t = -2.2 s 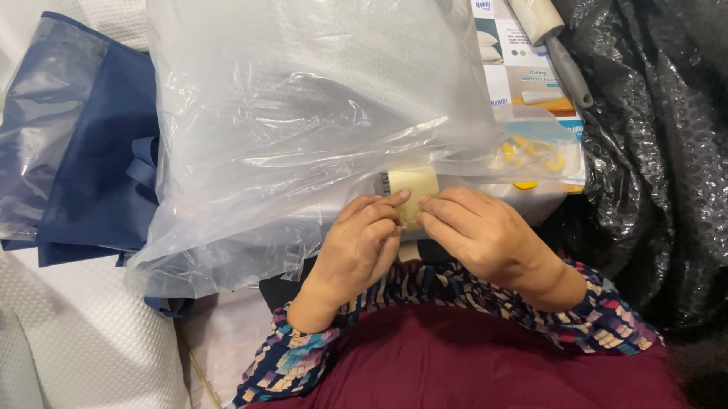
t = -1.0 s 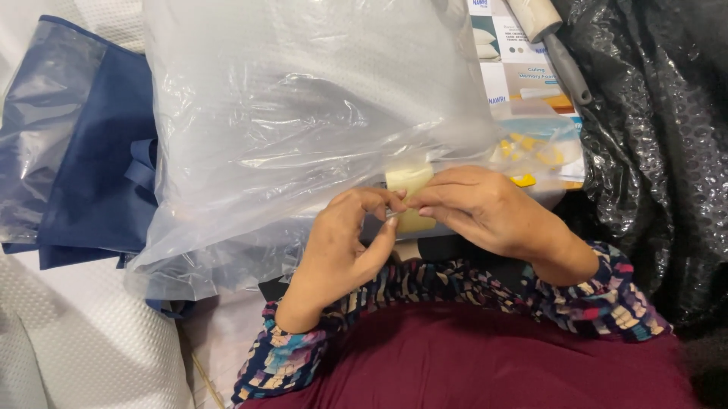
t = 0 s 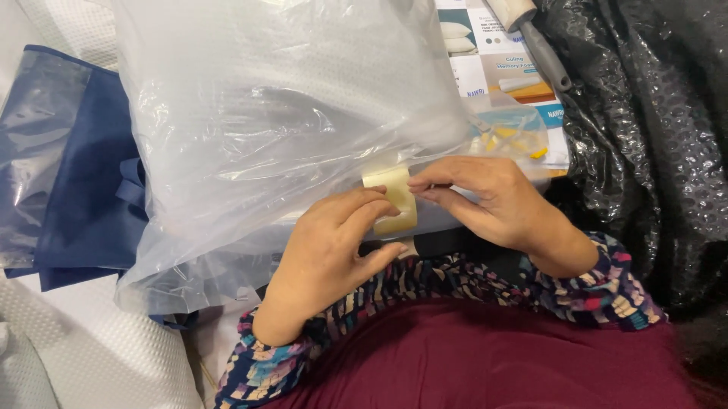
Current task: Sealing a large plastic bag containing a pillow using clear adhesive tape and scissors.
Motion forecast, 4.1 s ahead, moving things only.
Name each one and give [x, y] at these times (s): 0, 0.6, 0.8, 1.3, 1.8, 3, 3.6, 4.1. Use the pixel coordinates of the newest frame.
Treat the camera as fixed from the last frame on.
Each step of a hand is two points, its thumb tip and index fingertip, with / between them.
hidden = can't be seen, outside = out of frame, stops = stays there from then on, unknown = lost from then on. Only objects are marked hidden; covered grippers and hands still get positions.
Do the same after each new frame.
yellow-handled scissors: [503, 142] [503, 142] [500, 150] [513, 217] [474, 215] [456, 216] [445, 218] [535, 214]
left hand: [397, 239]/[394, 211] [384, 218]/[390, 211] [396, 225]/[395, 200] [406, 215]/[402, 208] [408, 219]/[401, 215] [407, 215]/[403, 210] [406, 215]/[402, 211] [399, 219]/[398, 215]
right hand: [424, 188]/[412, 185] [505, 168]/[520, 152] [509, 166]/[528, 157] [535, 240]/[526, 195] [493, 229]/[482, 194] [483, 208]/[461, 194] [457, 205]/[446, 194] [545, 221]/[528, 191]

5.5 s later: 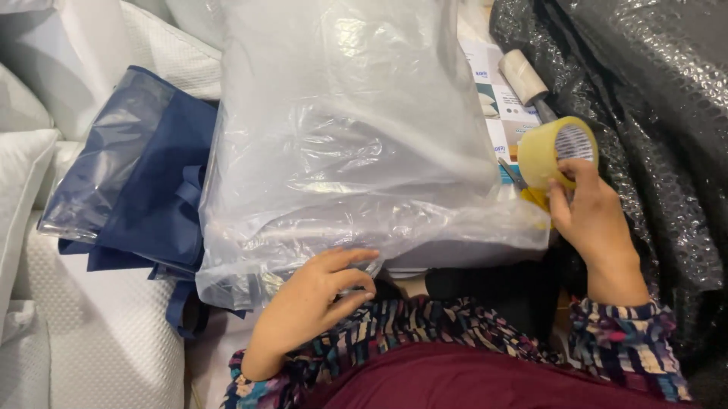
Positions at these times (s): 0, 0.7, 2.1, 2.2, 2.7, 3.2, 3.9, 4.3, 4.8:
roll of clear packing tape: [557, 153] [543, 162] stops
clear plastic bag containing a pillow: [350, 131] [350, 131] [351, 140] [349, 141] [348, 129] [345, 120] [339, 104] stops
short strip of clear tape: [370, 281] [373, 245] hidden hidden hidden hidden hidden hidden [254, 159]
left hand: [370, 293]/[370, 293] [372, 255]/[368, 242] [282, 334]/[303, 277] [269, 326]/[292, 264] [234, 221]/[268, 172] [239, 203]/[264, 152] [274, 148]/[300, 92] [252, 146]/[289, 94] [241, 150]/[281, 98]
right hand: [554, 188]/[566, 167] [394, 269]/[391, 226] [405, 343]/[395, 299] [400, 342]/[389, 300] [370, 278]/[357, 236] [417, 192]/[417, 161] [402, 214]/[388, 188] [354, 117]/[344, 103] [352, 117]/[343, 111]

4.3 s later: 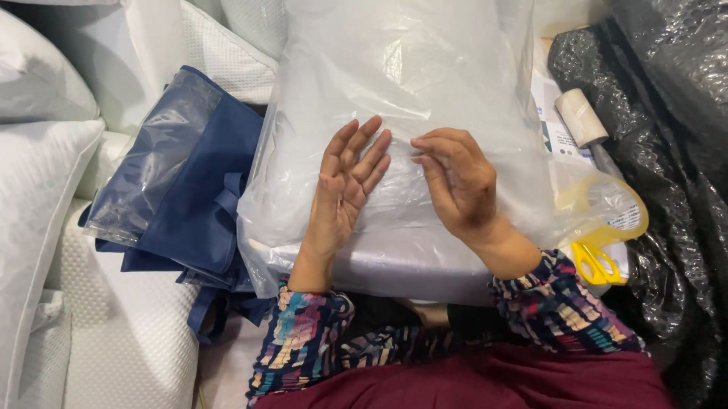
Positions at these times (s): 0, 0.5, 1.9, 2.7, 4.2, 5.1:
short strip of clear tape: hidden [316, 185] [332, 207] [358, 217] [390, 158] [383, 162]
left hand: [320, 175]/[358, 121] [308, 177]/[349, 124] [326, 227]/[348, 122] [358, 248]/[352, 123] [298, 269]/[247, 213] [260, 169]/[275, 168]
right hand: [425, 153]/[416, 137] [418, 150]/[411, 143] [404, 168]/[406, 165] [366, 207]/[365, 209] [392, 168]/[391, 159] [389, 162]/[387, 156]

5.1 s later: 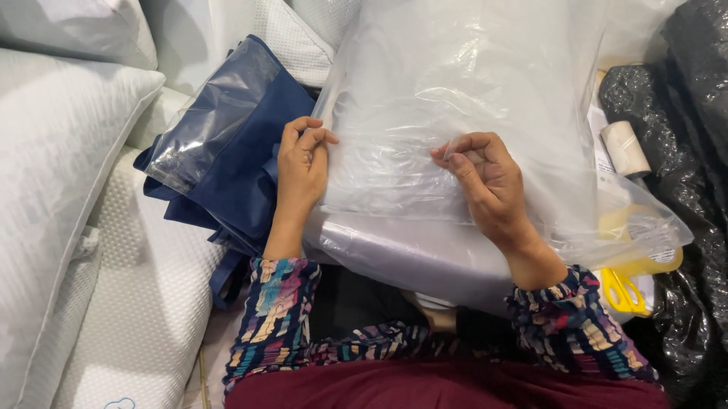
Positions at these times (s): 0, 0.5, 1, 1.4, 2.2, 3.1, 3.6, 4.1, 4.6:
short strip of clear tape: [448, 152] [440, 157] [419, 161] hidden hidden hidden hidden hidden hidden
left hand: [318, 143]/[332, 144] [352, 147]/[335, 141] [348, 144]/[338, 140] [350, 143]/[339, 140] [350, 149]/[323, 144] [363, 143]/[351, 145] [361, 139]/[356, 136] [360, 140]/[367, 139] [369, 145]/[370, 143]
right hand: [456, 153]/[453, 147] [441, 164]/[449, 141] [422, 180]/[417, 166] [367, 127]/[370, 144] [379, 127]/[386, 149] [380, 139]/[381, 151] [389, 137]/[393, 143] [414, 136]/[389, 129] [622, 319]/[690, 187]

